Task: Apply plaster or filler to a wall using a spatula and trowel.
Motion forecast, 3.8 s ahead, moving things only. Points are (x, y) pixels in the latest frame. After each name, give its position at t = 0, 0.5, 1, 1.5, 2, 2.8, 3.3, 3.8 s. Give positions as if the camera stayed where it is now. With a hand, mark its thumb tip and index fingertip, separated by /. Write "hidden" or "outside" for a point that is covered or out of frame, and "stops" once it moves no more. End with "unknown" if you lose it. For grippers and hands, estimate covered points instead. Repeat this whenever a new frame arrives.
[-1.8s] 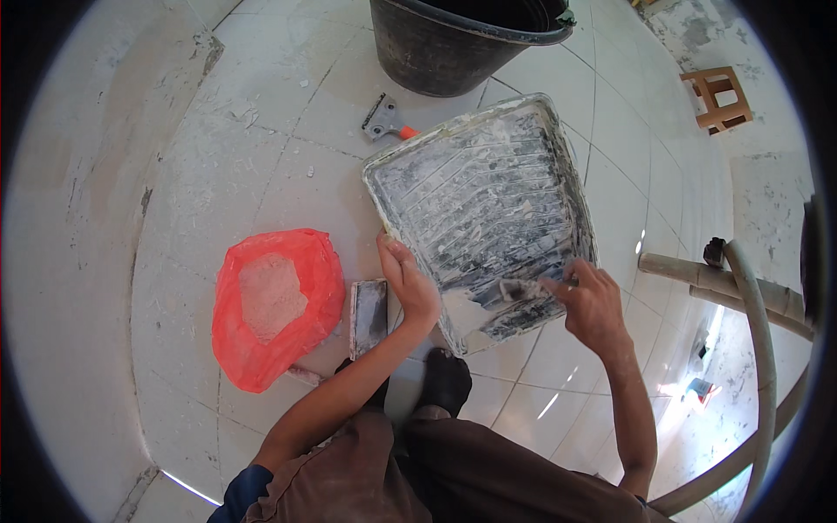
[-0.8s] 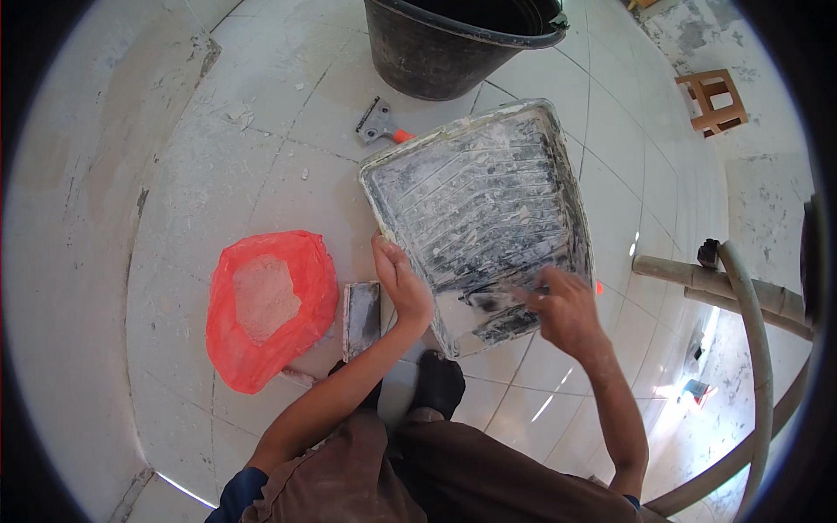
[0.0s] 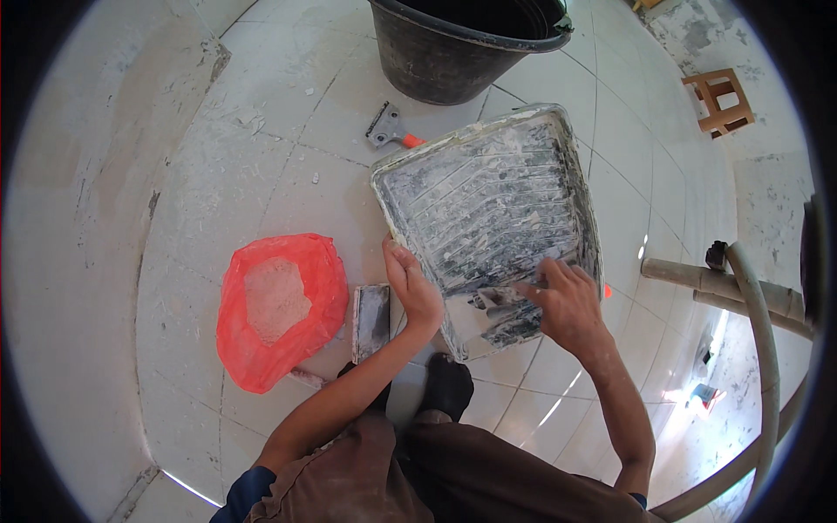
putty knife with dark handle: (515, 294) (506, 288) (510, 356) (532, 396) (513, 287) (513, 312) (513, 328) (530, 390)
left hand: (395, 245)/(409, 234) (398, 245)/(406, 227) (403, 251)/(405, 231) (402, 251)/(403, 232) (402, 246)/(406, 228) (388, 248)/(392, 230) (393, 249)/(396, 229) (396, 249)/(402, 231)
right hand: (547, 304)/(523, 287) (537, 306)/(514, 288) (537, 374)/(523, 366) (543, 411)/(531, 408) (538, 297)/(530, 286) (457, 285)/(451, 280) (533, 352)/(518, 340) (543, 414)/(529, 409)

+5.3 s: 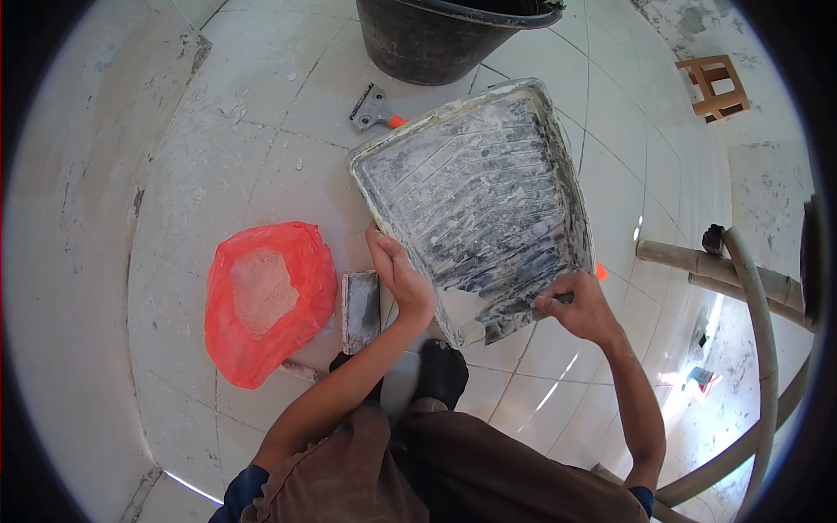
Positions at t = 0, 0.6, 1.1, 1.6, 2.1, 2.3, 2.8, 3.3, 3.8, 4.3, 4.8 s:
plaster-stained paint tray: (475, 204) (474, 204) (472, 205) (470, 204) (485, 212) (487, 213) (483, 217) (482, 220) (482, 219) (481, 220) (495, 214)
putty knife with dark handle: (534, 314) (506, 339) (497, 338) (485, 338) (509, 337) (520, 334) (533, 330) (533, 351) (512, 343) (520, 338) (526, 345)
left hand: (382, 235)/(387, 213) (386, 235)/(388, 214) (383, 232)/(386, 210) (382, 233)/(383, 210) (388, 229)/(401, 235) (387, 229)/(399, 225) (396, 223)/(391, 212) (406, 237)/(401, 224) (411, 240)/(404, 225) (412, 241)/(399, 225) (373, 334)/(343, 296)
right hand: (541, 304)/(543, 301) (516, 340)/(520, 345) (506, 343)/(510, 345) (491, 349)/(499, 351) (513, 345)/(521, 345) (524, 339)/(532, 341) (537, 337)/(539, 334) (539, 369)/(541, 343) (529, 368)/(525, 347) (539, 365)/(536, 344) (540, 367)/(539, 351)

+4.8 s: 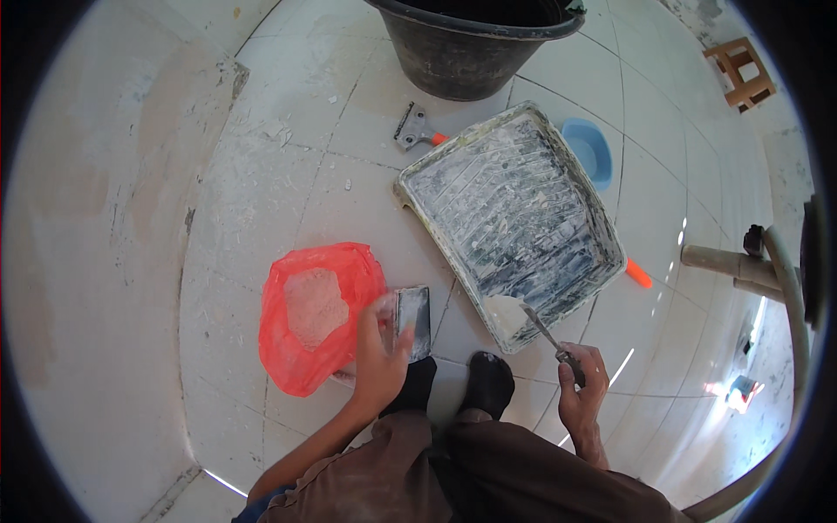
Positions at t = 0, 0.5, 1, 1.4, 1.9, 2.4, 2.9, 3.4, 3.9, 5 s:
putty knife with dark handle: (553, 343) (551, 342) (543, 353) (576, 368) (525, 335) (474, 338) (464, 325) (438, 336) (434, 289) (452, 247)
rectangular plastering trowel: (411, 323) (417, 321) (448, 302) (443, 287) (433, 245) (412, 259) (382, 256) (375, 260) (392, 274) (382, 273)
left hand: (413, 330)/(387, 298) (415, 333)/(401, 324) (455, 316)/(438, 281) (434, 294)/(429, 268) (377, 235)/(416, 210) (361, 249)/(385, 237) (342, 266)/(365, 238) (332, 276)/(355, 237) (348, 281)/(369, 241) (336, 267)/(368, 236)
right hand: (567, 364)/(565, 348) (560, 361)/(560, 350) (555, 383)/(548, 365) (582, 392)/(590, 368) (546, 362)/(540, 342) (497, 362)/(479, 346) (489, 360)/(480, 330) (460, 374)/(447, 341) (450, 346)/(439, 307) (463, 306)/(463, 259)

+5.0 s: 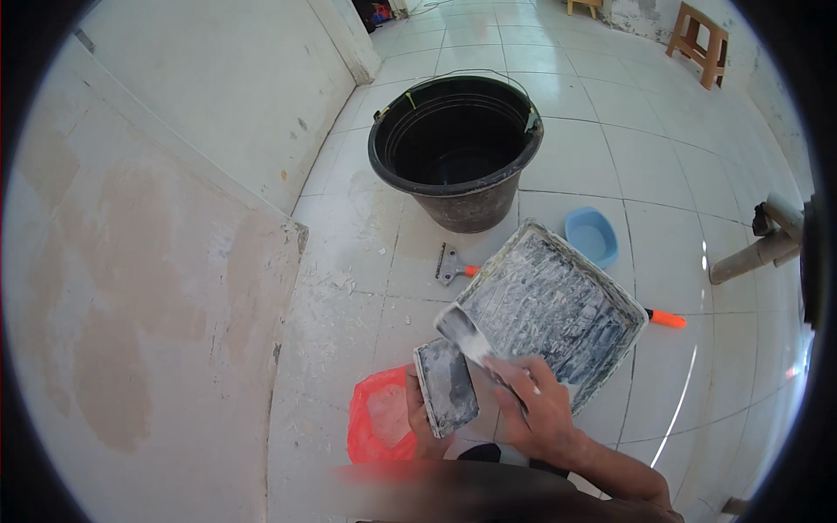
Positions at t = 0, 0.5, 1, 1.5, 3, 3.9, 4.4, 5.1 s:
putty knife with dark handle: (483, 356) (510, 344) (482, 362) (499, 328) (476, 359) (478, 335) (469, 379) (479, 360)
rectangular plastering trowel: (446, 384) (435, 383) (435, 391) (436, 393) (431, 395) (433, 395) stops
left hand: (406, 384)/(428, 357) (421, 389)/(411, 381) (422, 389)/(422, 391) (421, 393)/(421, 394) (416, 387)/(417, 388) (421, 387)/(426, 381) (421, 382)/(424, 377) (429, 386)/(432, 380)
right hand: (498, 395)/(490, 363) (532, 372)/(520, 341) (522, 393)/(495, 364) (529, 370)/(508, 332) (518, 392)/(480, 372) (507, 371)/(480, 353) (508, 408)/(475, 392) (517, 395)/(481, 376)

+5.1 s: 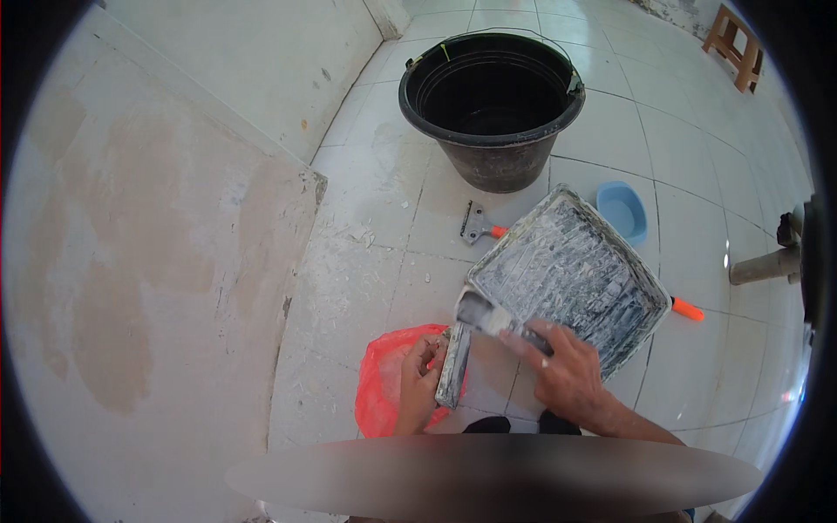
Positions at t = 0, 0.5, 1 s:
putty knife with dark handle: (504, 326) (488, 386) (511, 326)
right hand: (538, 367)/(505, 343) (539, 403)/(501, 390) (539, 374)/(510, 348)

